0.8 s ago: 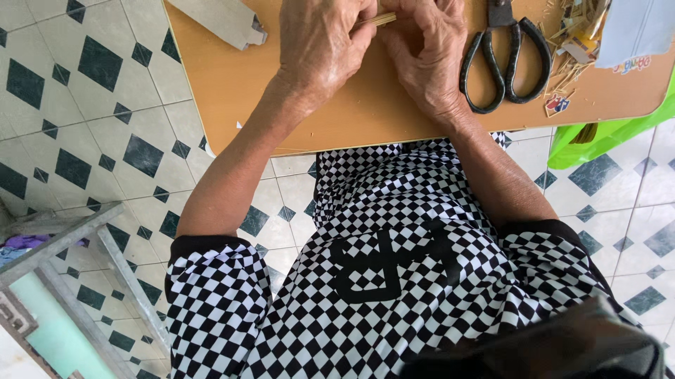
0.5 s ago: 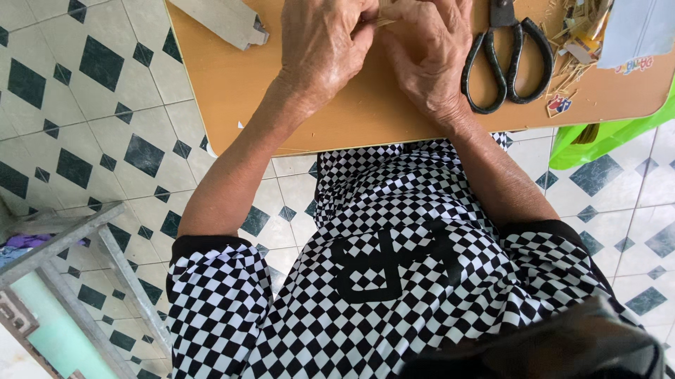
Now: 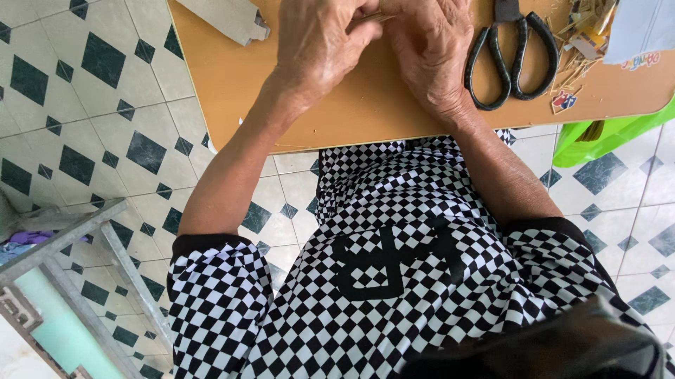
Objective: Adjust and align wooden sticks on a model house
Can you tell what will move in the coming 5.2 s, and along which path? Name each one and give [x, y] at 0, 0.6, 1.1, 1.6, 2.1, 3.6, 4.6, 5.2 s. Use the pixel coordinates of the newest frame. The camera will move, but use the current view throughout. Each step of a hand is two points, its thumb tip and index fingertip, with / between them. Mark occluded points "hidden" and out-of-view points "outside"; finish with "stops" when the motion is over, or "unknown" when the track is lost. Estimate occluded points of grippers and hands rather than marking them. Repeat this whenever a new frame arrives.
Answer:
left hand: [375, 28]/[362, 19] [350, 44]/[335, 13] [382, 12]/[376, 5] [382, 10]/[377, 13] [381, 10]/[376, 14] [377, 7]/[375, 12] [379, 15]/[375, 7] [378, 19]/[374, 2]
right hand: [402, 14]/[388, 11] [395, 9]/[391, 12] [399, 12]/[390, 15] [399, 18]/[395, 7] [394, 11]/[390, 13] [391, 12]/[389, 6] stops

